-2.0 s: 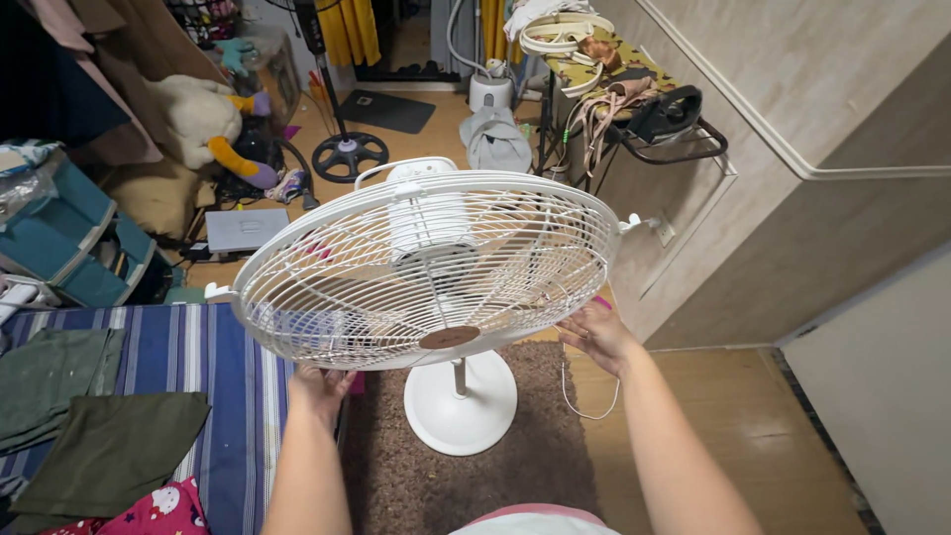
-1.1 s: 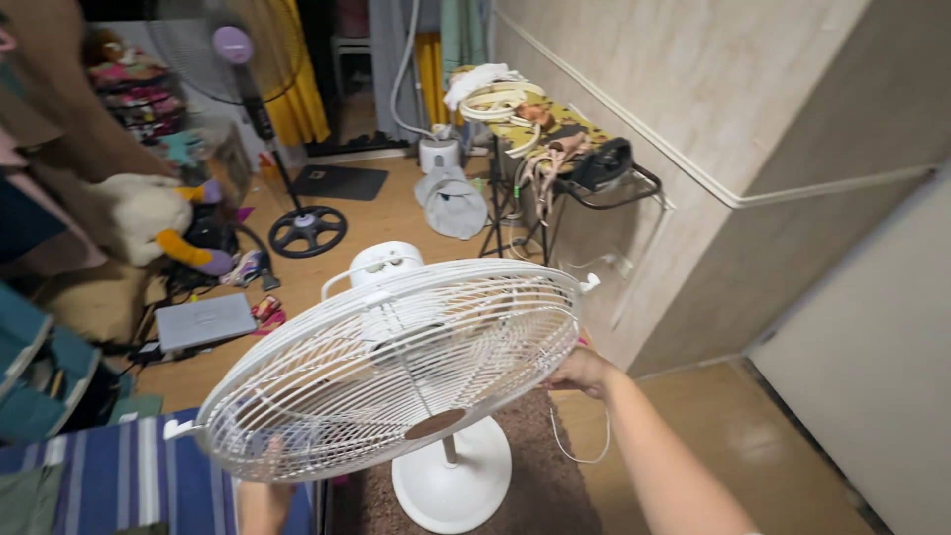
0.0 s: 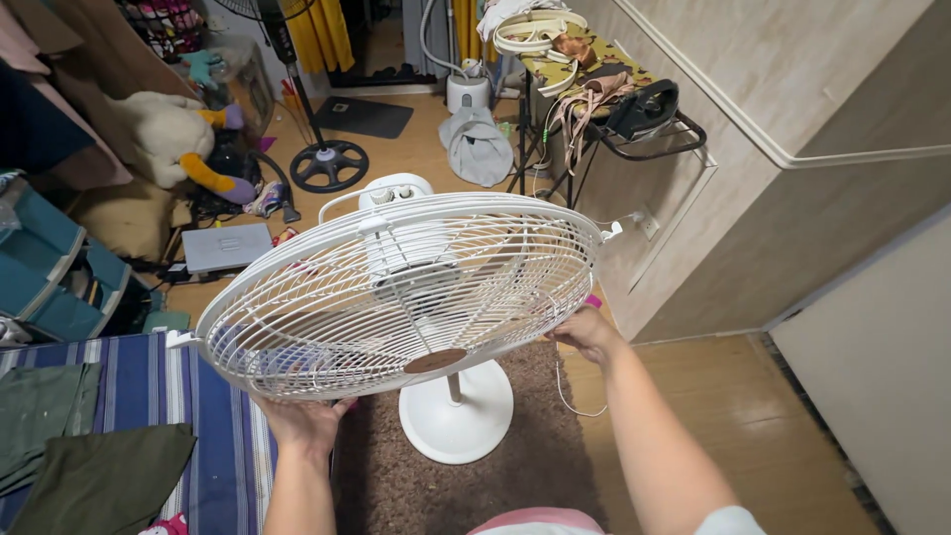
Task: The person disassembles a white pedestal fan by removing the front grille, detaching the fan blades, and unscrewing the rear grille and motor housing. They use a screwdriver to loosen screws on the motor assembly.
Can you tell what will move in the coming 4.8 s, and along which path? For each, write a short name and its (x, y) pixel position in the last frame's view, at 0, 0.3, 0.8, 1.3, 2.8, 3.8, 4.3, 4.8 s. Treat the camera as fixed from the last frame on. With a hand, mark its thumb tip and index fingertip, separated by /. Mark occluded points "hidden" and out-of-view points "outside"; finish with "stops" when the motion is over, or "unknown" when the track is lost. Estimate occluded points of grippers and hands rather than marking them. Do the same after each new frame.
white front fan grille: (404, 305) (409, 303) (422, 293) (461, 478) outside outside hidden hidden
left hand: (237, 379)/(291, 345) (238, 381)/(290, 349) (232, 383)/(297, 345) (256, 456)/(316, 427) outside (348, 396)/(351, 371) (397, 341)/(401, 326) (367, 314)/(377, 313)
right hand: (549, 326)/(542, 315) (552, 325)/(545, 314) (565, 322)/(559, 305) (567, 349)/(564, 357) (445, 380)/(441, 367) (417, 361)/(410, 346) (438, 341)/(440, 333) (414, 350)/(443, 325)

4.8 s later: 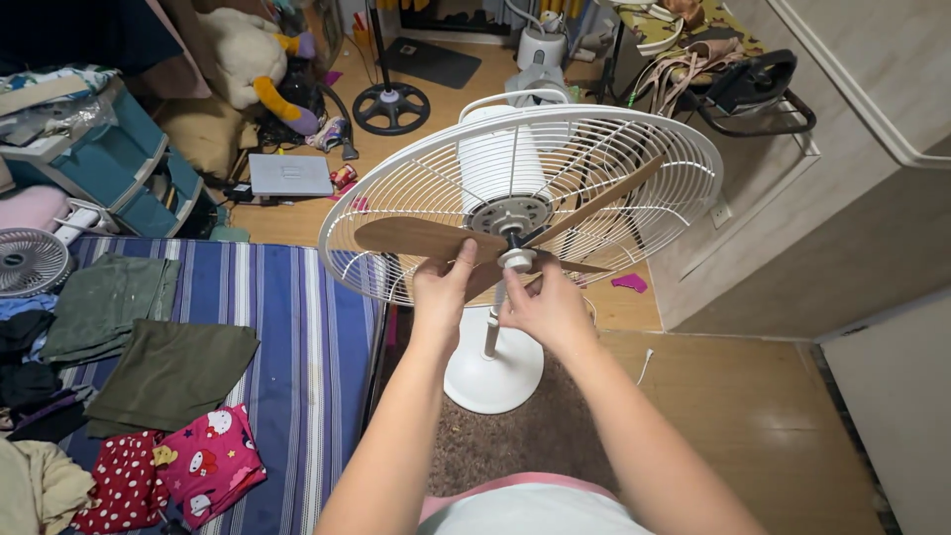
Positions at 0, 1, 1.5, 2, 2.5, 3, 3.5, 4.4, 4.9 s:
left hand: (468, 243)/(471, 245) (468, 246)/(472, 247) (467, 244)/(472, 246) (498, 252)/(489, 250) (501, 251)/(499, 246) stops
right hand: (503, 286)/(530, 268) (522, 267)/(513, 280) (515, 261)/(520, 275) (503, 281)/(532, 258) (509, 266)/(529, 266) (513, 263)/(531, 264) (514, 264)/(537, 265) (511, 271)/(523, 269) (506, 276)/(532, 267)

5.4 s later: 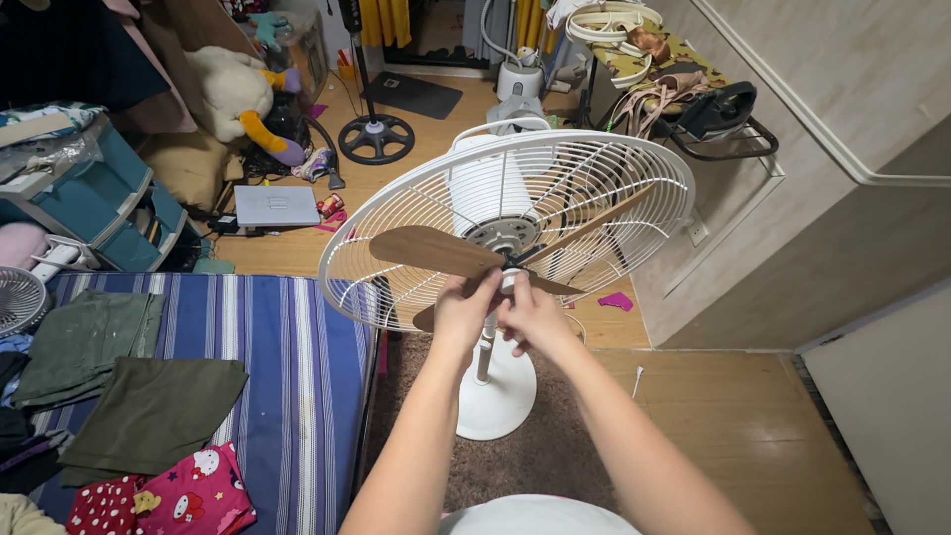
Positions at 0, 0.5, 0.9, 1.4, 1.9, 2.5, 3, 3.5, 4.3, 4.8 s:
right hand: (505, 286)/(509, 310) (501, 297)/(528, 288) (502, 293)/(520, 298) (517, 291)/(505, 305) (513, 283)/(518, 283) (516, 288)/(517, 286) stops

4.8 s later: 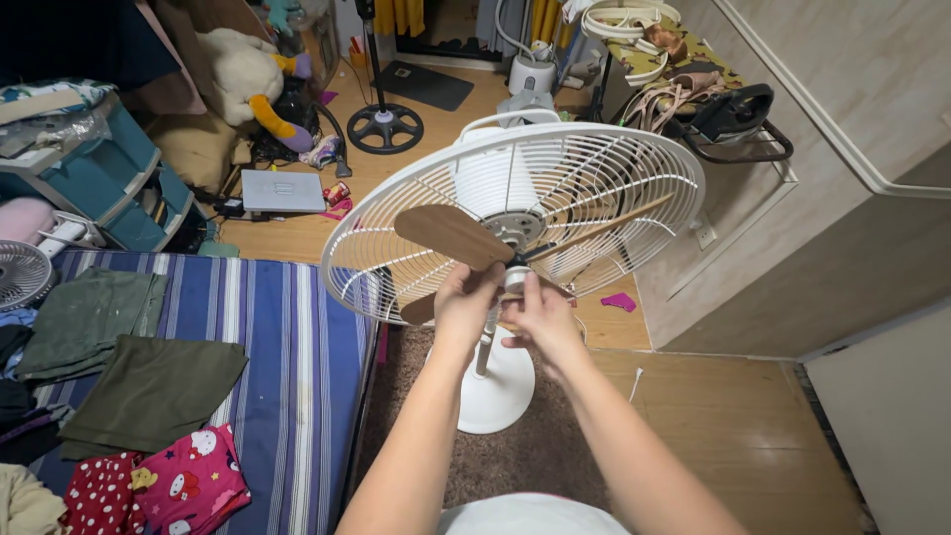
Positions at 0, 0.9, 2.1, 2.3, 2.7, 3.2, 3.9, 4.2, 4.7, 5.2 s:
white round blade cap: (517, 279) (516, 293) outside outside outside stops
wood-look four-blade propeller: (519, 260) (515, 263) (492, 280) (492, 280) (492, 280) (492, 280) (527, 276) (522, 279) (534, 286) (534, 324)
left hand: (497, 268)/(497, 262) (496, 268)/(484, 261) outside outside outside (289, 427)/(279, 415) (531, 303)/(515, 270) (527, 298)/(519, 272) (528, 299)/(520, 281) (542, 330)/(538, 313)
right hand: (519, 282)/(518, 289) (511, 308)/(527, 286) (426, 391)/(419, 376) (391, 414)/(382, 404) (304, 447)/(299, 442) (337, 402)/(329, 395) (537, 316)/(550, 272) (532, 302)/(530, 260) (544, 264)/(536, 248) (551, 264)/(541, 236)

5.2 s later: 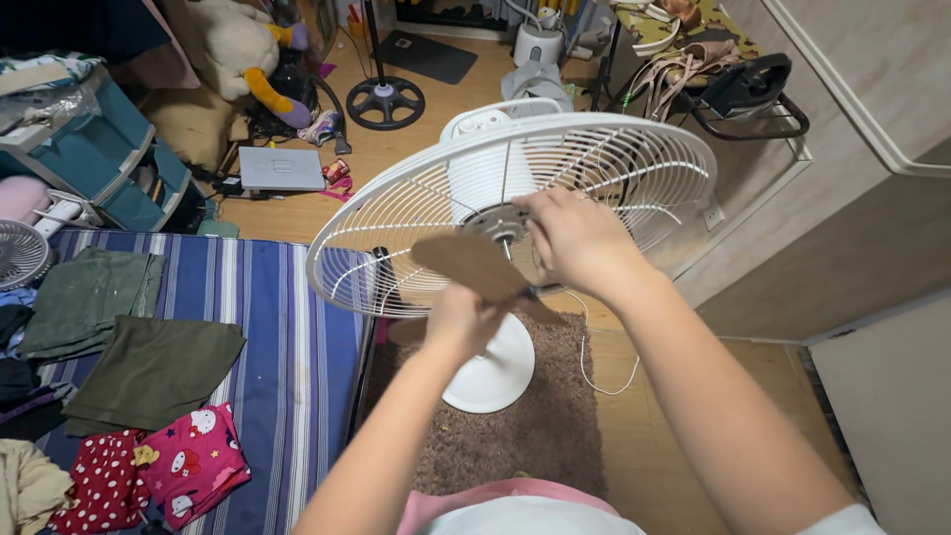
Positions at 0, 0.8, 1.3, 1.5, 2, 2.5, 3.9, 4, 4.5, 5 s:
wood-look four-blade propeller: (513, 294) (334, 395) outside outside outside outside outside outside outside hidden
left hand: (523, 301)/(518, 283) (350, 399)/(335, 389) outside outside outside outside (425, 316)/(424, 305) (427, 313)/(427, 303) (444, 259)/(444, 249) (432, 187)/(424, 142)
right hand: (531, 231)/(521, 201) (397, 345)/(387, 333) (255, 432)/(223, 423) (251, 478)/(226, 476) (241, 489)/(223, 492) (251, 466)/(236, 468) (421, 279)/(413, 262) (421, 280)/(413, 264) (480, 245)/(475, 229) (459, 226)/(499, 209)

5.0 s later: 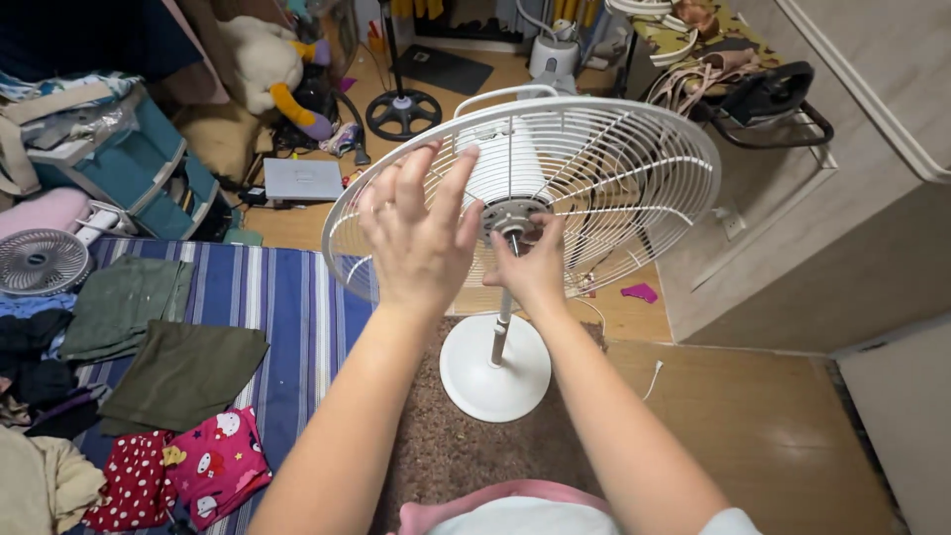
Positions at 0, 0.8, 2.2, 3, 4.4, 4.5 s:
white pedestal fan with rear grille: (514, 220) (526, 226) (545, 241) (507, 253) (497, 235) (498, 228)
left hand: (468, 203)/(462, 157) (434, 177)/(417, 174) (410, 199)/(412, 169) (432, 177)/(429, 161) (490, 151)/(537, 90) (500, 144)/(537, 88)
right hand: (493, 241)/(533, 224) (496, 246)/(540, 227) (532, 220)/(516, 241) (531, 215)/(502, 236) (508, 227)/(510, 254) (506, 229)/(513, 254)

